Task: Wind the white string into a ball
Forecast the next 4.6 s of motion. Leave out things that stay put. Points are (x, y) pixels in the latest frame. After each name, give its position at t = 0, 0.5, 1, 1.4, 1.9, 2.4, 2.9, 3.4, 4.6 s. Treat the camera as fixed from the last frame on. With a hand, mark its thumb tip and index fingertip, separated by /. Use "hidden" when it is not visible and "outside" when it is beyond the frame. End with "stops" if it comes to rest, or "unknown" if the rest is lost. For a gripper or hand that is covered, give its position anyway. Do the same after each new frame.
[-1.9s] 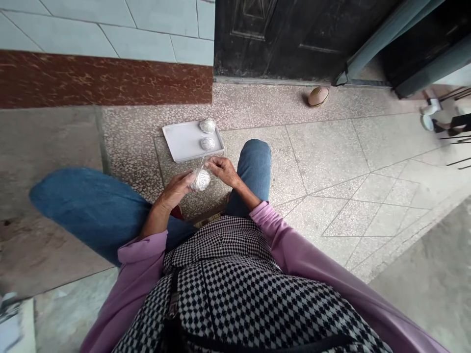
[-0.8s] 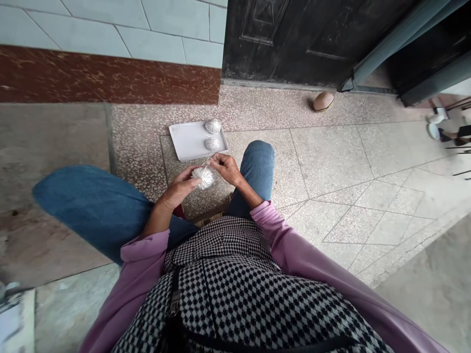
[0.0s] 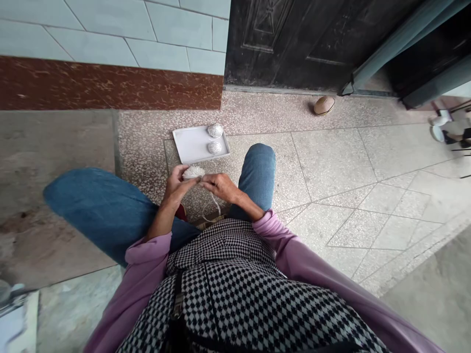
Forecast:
large white string ball: (194, 174) (192, 180) (132, 167) (136, 168) (128, 175) (125, 174) (118, 168) (124, 166) (135, 168)
left hand: (202, 179)/(188, 169) (184, 175)/(195, 165) (102, 158)/(137, 158) (107, 154)/(140, 159) (79, 167)/(133, 161) (70, 172)/(128, 162) (70, 174)/(122, 160) (75, 167)/(125, 158) (101, 156)/(135, 158)
right hand: (190, 187)/(205, 190) (191, 167)/(205, 176) (209, 171)/(221, 179) (204, 151)/(209, 149) (166, 180)/(168, 180) (195, 156)/(208, 164) (290, 124)/(294, 131) (287, 143)/(287, 144) (168, 150)/(179, 170)

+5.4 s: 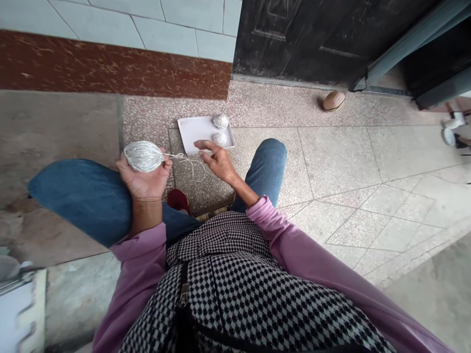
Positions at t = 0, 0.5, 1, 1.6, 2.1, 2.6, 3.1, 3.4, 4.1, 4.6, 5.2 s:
large white string ball: (144, 156) (158, 159) (166, 158) (170, 161) (171, 156) (179, 159) (197, 168) (199, 169) (194, 165) (203, 172) (186, 160)
left hand: (112, 142)/(140, 150) (127, 144)/(154, 149) (155, 154)/(162, 153) (170, 163)/(165, 150) (158, 152)/(166, 151) (169, 149)/(174, 154) (198, 169)/(191, 159) (196, 173)/(196, 158) (203, 169)/(191, 161) (198, 168)/(200, 163) (181, 157)/(178, 157)
right hand: (192, 153)/(192, 150) (171, 150)/(185, 156) (183, 142)/(196, 155) (198, 151)/(212, 165) (204, 160)/(196, 156) (189, 172)/(196, 180) (192, 142)/(205, 157) (198, 159)/(209, 170) (189, 170)/(204, 176) (191, 151)/(210, 165) (191, 167)/(209, 177)

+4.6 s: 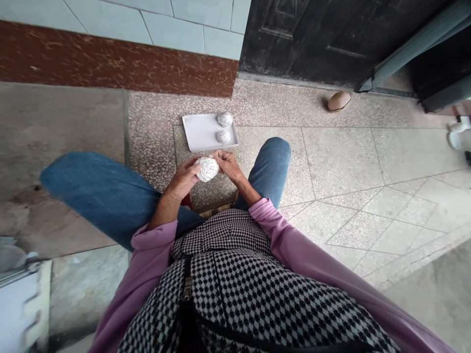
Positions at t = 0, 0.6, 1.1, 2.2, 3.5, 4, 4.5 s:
large white string ball: (207, 169) (191, 156) hidden (147, 147) (188, 158) (198, 161) (195, 160)
left hand: (202, 164)/(204, 160) (186, 153)/(182, 153) unknown
right hand: (196, 147)/(214, 162) (196, 164)/(213, 174) (192, 156)/(211, 162) (274, 130)/(285, 142) (184, 162)/(198, 171) (205, 162)/(209, 170) (192, 168)/(204, 176)

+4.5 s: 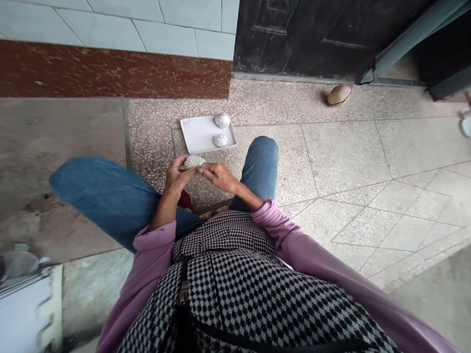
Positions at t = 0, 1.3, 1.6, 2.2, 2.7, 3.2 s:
large white string ball: (194, 163) (203, 168) (204, 170) (195, 165) (196, 165) (170, 157)
small white string ball: (221, 140) (221, 140) (221, 140) (218, 141) (211, 137) hidden
left hand: (200, 169)/(191, 158) (201, 167)/(197, 162) (202, 170)/(200, 163) (202, 167)/(188, 159) (194, 168)/(197, 157) (168, 151)/(171, 153)
right hand: (190, 171)/(202, 179) (198, 142)/(210, 155) (203, 156)/(214, 168) (193, 180)/(208, 185) (201, 162)/(213, 167) unknown

